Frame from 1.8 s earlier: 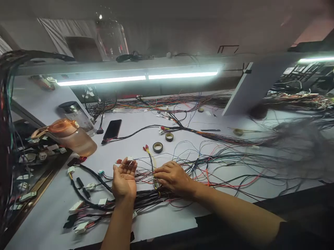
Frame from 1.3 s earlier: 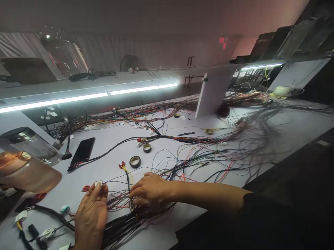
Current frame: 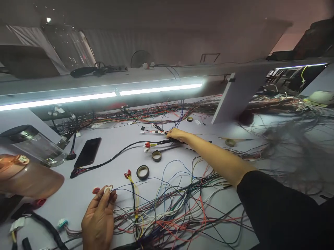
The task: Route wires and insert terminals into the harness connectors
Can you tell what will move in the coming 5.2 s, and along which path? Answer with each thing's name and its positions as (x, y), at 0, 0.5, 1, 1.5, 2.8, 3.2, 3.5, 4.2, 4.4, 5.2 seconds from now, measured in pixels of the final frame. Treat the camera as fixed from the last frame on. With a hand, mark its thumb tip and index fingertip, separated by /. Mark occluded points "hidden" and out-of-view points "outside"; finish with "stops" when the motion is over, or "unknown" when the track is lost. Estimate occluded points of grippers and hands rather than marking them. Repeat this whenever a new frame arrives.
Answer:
loose multicolored wire harness with connectors: (138, 240) (141, 246) (141, 243) (140, 242) (141, 241) (142, 242) (142, 242) (140, 240) (140, 241) outside
black-taped branched wire harness: (176, 139) (176, 140) (175, 146) (171, 149) (168, 145) (168, 150) stops
left hand: (108, 189)/(106, 189) (108, 191)/(107, 188) (107, 191)/(107, 188) (107, 190)/(106, 187) (105, 193)/(104, 189) (105, 191)/(105, 187) (103, 189)/(110, 185) (103, 210)/(99, 218) outside/(122, 244) outside
right hand: (165, 135)/(168, 137) (167, 137)/(171, 139) (166, 143)/(169, 146) (159, 145)/(162, 149) (158, 142)/(158, 140) (133, 194)/(132, 188) (133, 224)/(131, 196) (132, 215)/(132, 201) (134, 207)/(132, 200) outside

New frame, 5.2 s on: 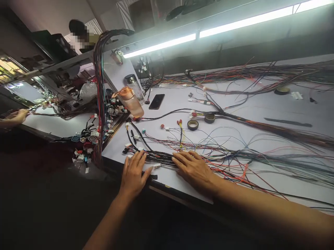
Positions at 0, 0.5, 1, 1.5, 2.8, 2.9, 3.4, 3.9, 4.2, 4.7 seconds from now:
left hand: (152, 169)/(148, 156) (132, 162)/(131, 155) (126, 168)/(127, 169) (122, 167)/(124, 164) (160, 169)/(161, 162) (162, 172)/(159, 162) (146, 168)/(147, 160) (142, 166)/(141, 165) (137, 164)/(133, 152) (141, 142)/(143, 133)

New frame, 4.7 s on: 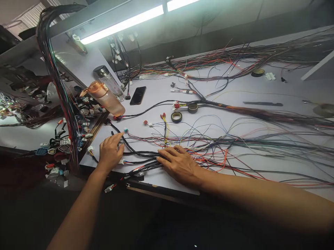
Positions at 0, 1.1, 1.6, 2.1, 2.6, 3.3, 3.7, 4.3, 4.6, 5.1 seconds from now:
left hand: (123, 144)/(124, 135) (150, 162)/(147, 149) (153, 167)/(153, 156) unknown
right hand: (164, 164)/(158, 159) (161, 167)/(158, 159) (168, 156)/(168, 151) (175, 167)/(173, 149) (176, 167)/(172, 150) (179, 165)/(173, 148) (182, 137)/(179, 135) (164, 149)/(166, 142) (165, 148)/(172, 145) (170, 140)/(173, 138)

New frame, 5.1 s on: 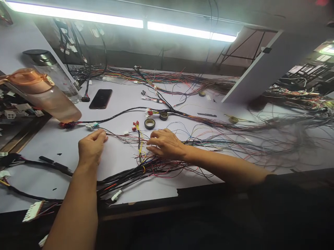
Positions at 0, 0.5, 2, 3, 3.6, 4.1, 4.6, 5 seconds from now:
right hand: (148, 148)/(150, 145) (136, 141)/(137, 142) (146, 144)/(141, 143) (141, 125)/(138, 127) (137, 121)/(134, 122) (124, 138)/(128, 140) (136, 139)/(138, 142) (133, 140)/(135, 142)

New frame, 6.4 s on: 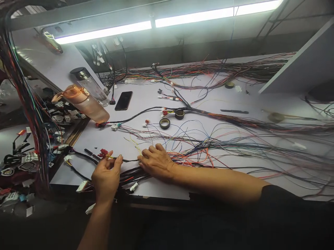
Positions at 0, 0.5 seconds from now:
left hand: (122, 156)/(114, 153) (127, 164)/(127, 158)

